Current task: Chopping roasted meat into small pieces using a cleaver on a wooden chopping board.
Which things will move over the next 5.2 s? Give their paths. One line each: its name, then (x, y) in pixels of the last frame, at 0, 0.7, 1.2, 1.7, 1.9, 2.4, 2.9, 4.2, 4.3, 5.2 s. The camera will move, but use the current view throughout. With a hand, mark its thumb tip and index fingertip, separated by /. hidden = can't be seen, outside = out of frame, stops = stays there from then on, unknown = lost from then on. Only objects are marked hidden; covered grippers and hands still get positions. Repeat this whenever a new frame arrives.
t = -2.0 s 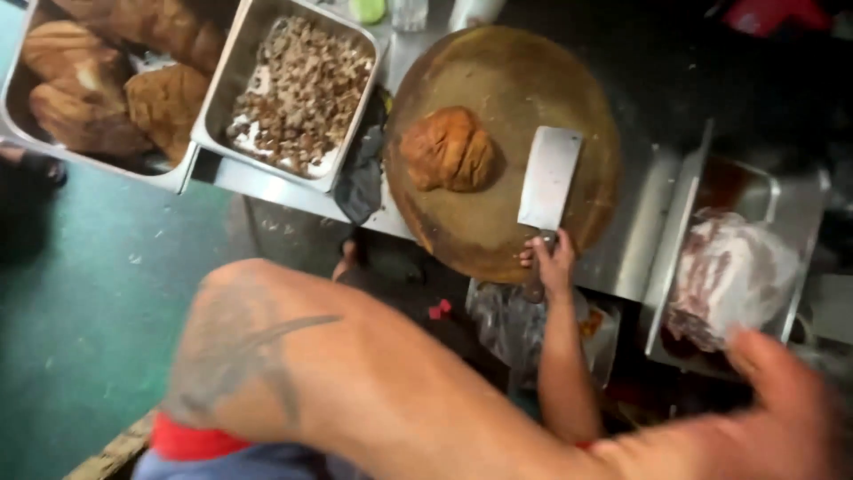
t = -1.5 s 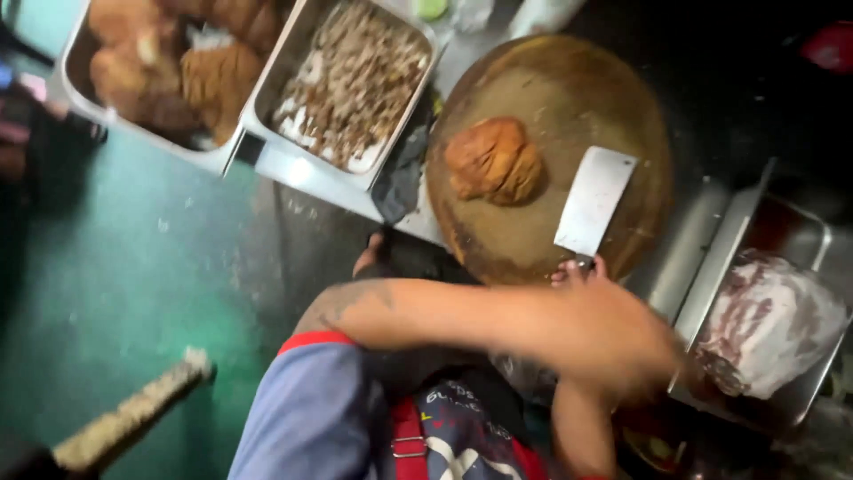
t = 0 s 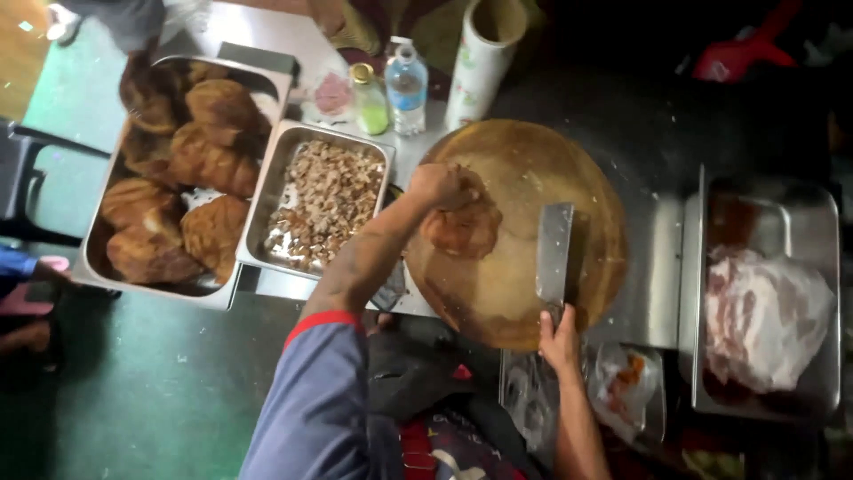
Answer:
steel cleaver: (556, 257) (546, 242) (493, 225) (578, 211) (490, 219) (506, 247) (547, 206) (486, 227) (496, 223) (483, 238)
golden-brown roasted meat chunk: (461, 219) (480, 252) (468, 251) (475, 248) (465, 252) (468, 253) (475, 250) (466, 249) (466, 253) (463, 244)
left hand: (484, 195)/(460, 177) (466, 259)/(445, 232) (467, 269)/(442, 235) (466, 266)/(440, 232) (462, 268)/(439, 235) (465, 266)/(440, 235) (466, 266)/(439, 238) stops
right hand: (545, 312)/(556, 305) (541, 306)/(539, 306) (496, 282)/(508, 276) (521, 279)/(520, 286) (499, 267)/(511, 274) (514, 307)/(526, 309) (540, 294)/(539, 303) (491, 284)/(503, 287) (502, 282)/(510, 288) (484, 302)/(497, 303)

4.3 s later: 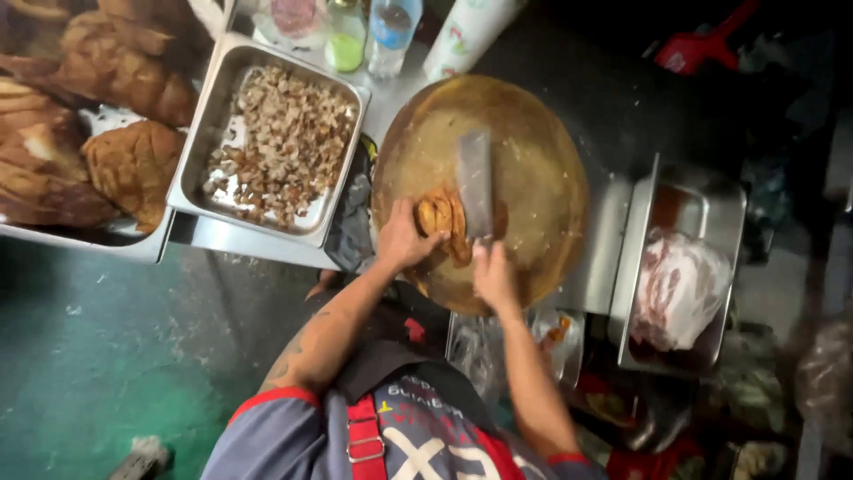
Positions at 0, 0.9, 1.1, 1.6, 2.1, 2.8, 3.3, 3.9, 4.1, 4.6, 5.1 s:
steel cleaver: (476, 187) (459, 201) (503, 179) (492, 168) (461, 217) (463, 212) (468, 199) (470, 211) (538, 166) (515, 170) (464, 196)
golden-brown roasted meat chunk: (448, 217) (466, 204) (464, 211) (451, 189) (445, 187) (482, 166) (500, 181) (486, 181) (490, 170) (470, 171) (487, 176)
left hand: (442, 234)/(414, 204) (447, 234)/(416, 205) (447, 233)/(418, 203) (440, 223)/(417, 202) (433, 233)/(422, 199) (442, 192)/(441, 182) (440, 196)/(427, 179) (439, 199)/(435, 192) (434, 199)/(431, 192) (435, 200)/(429, 195) (435, 205)/(430, 201)
right hand: (479, 248)/(484, 254) (458, 267)/(468, 268) (491, 255)/(492, 263) (486, 245)/(484, 257) (457, 273)/(466, 276) (462, 268)/(477, 264) (471, 261)/(484, 250) (467, 267)/(480, 257) (501, 259)/(509, 249) (487, 258)/(493, 253) (458, 263)/(470, 260)

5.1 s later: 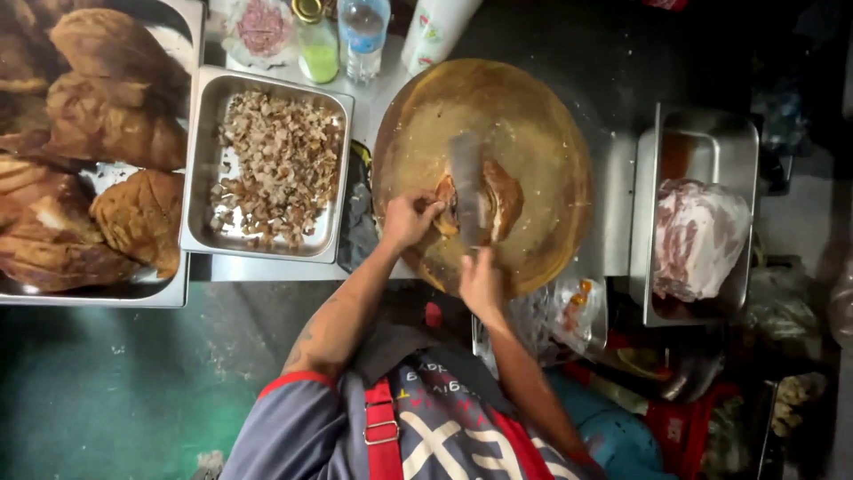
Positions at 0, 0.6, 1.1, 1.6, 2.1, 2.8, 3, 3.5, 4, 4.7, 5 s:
steel cleaver: (468, 191) (466, 200) (467, 186) (482, 189) (456, 219) (475, 203) (476, 211) (511, 161) (478, 167) (480, 214) (471, 211)
golden-brown roasted meat chunk: (486, 200) (488, 206) (491, 201) (461, 209) (508, 208) stops
pale slice of roasted meat: hidden hidden hidden hidden (421, 202) (441, 219) (441, 211) (447, 218) (443, 212) (445, 221) (445, 221)
left hand: (441, 205)/(435, 201) (438, 208)/(438, 206) (438, 209)/(437, 208) (436, 211)/(434, 210) (419, 221)/(398, 198) (434, 217)/(443, 201) (427, 215)/(408, 197) (434, 217)/(430, 210) (418, 219)/(417, 211) (321, 223)/(251, 142) (411, 219)/(399, 206)
right hand: (471, 258)/(482, 253) (472, 261)/(483, 254) (475, 258)/(484, 251) (472, 262)/(482, 254) (466, 277)/(478, 268) (489, 261)/(499, 247) (488, 270)/(497, 255) (501, 255)/(519, 234) (487, 241)/(497, 233) (480, 273)/(495, 262) (481, 269)/(492, 260)

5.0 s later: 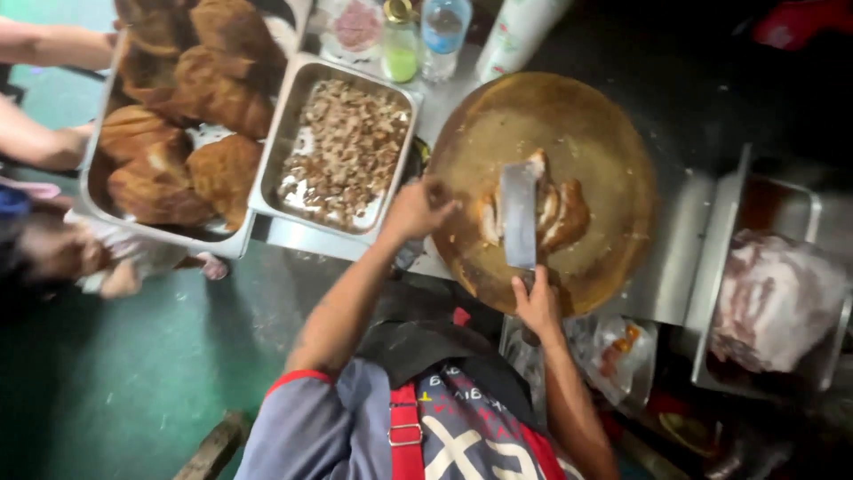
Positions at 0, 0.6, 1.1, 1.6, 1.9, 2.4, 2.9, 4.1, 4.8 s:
steel cleaver: (518, 219) (503, 205) (501, 205) (510, 200) (495, 197) (520, 207) (522, 212) (535, 210) (555, 178)
pale slice of roasted meat: (488, 220) (485, 223) (479, 220) (480, 217) (482, 218) (485, 214) (479, 214) (507, 207) (505, 206)
left hand: (454, 208)/(446, 196) (481, 214)/(476, 209) (475, 211)/(470, 205) (476, 219)/(471, 213) (458, 215)/(454, 208) (461, 219)/(457, 206) (462, 219)/(465, 196) (514, 235)/(508, 186) (499, 224)/(495, 209)
right hand: (518, 278)/(531, 272) (507, 263)/(517, 258) (501, 266)/(511, 263) (515, 264)/(523, 260) (494, 257)/(505, 256) (521, 267)/(529, 264) (526, 269)/(534, 267) (536, 265)/(546, 260) (538, 243)/(548, 243)

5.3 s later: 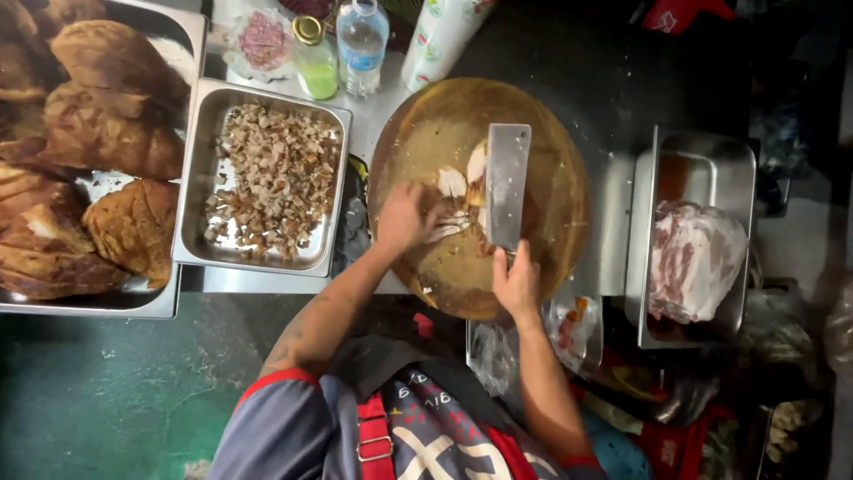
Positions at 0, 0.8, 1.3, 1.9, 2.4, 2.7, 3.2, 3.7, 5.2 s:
steel cleaver: (507, 188) (490, 188) (478, 182) (451, 199) (460, 193) (445, 198) (454, 187) (450, 193) (498, 259)
golden-brown roasted meat chunk: (482, 187) (524, 204) (518, 201) stops
pale slice of roasted meat: (449, 227) (449, 227) (446, 219) (438, 229) (436, 229) (428, 232) (432, 229) (429, 229) (442, 223)
pale slice of roasted meat: (452, 183) (452, 183) (452, 183) (452, 183) (452, 183) (452, 183) (452, 183) (452, 183) (478, 169)
left hand: (438, 212)/(428, 198) (452, 193)/(441, 172) (438, 238)/(433, 225) (434, 245)/(432, 231) (429, 251)/(428, 232) (426, 248)/(425, 227) (423, 250)/(419, 232) (422, 250)/(417, 237) (467, 199)/(475, 184)
right hand: (498, 251)/(510, 247) (495, 250)/(508, 242) (476, 246)/(486, 245) (461, 250)/(471, 243) (463, 251)/(474, 244) (457, 253)/(467, 247) (454, 250)/(466, 244) (451, 254)/(460, 250) (518, 312)/(533, 300)

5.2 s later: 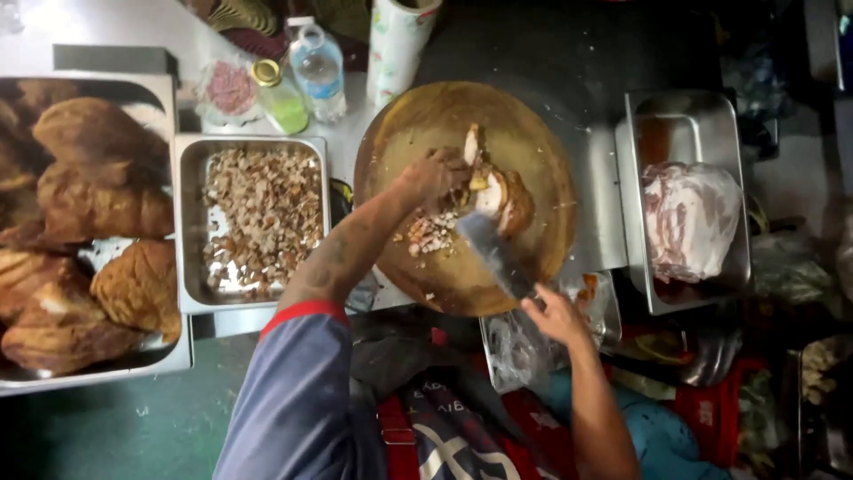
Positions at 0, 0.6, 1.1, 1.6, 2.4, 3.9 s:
steel cleaver: (494, 255) (425, 266) (465, 224) (476, 200) (454, 203) (453, 204)
pale slice of roasted meat: (453, 173) (429, 176) (417, 239) (443, 244) (433, 248) (435, 239)
left hand: (451, 203)/(457, 186) (419, 191)/(422, 186) (403, 230)/(406, 224) (426, 241)/(422, 237) (421, 243)/(417, 239) (435, 265)/(426, 242)
right hand: (523, 303)/(536, 288) (461, 306)/(465, 288) (481, 277)/(490, 265) (477, 269)/(488, 259) (463, 265)/(472, 259) (464, 264)/(475, 257)

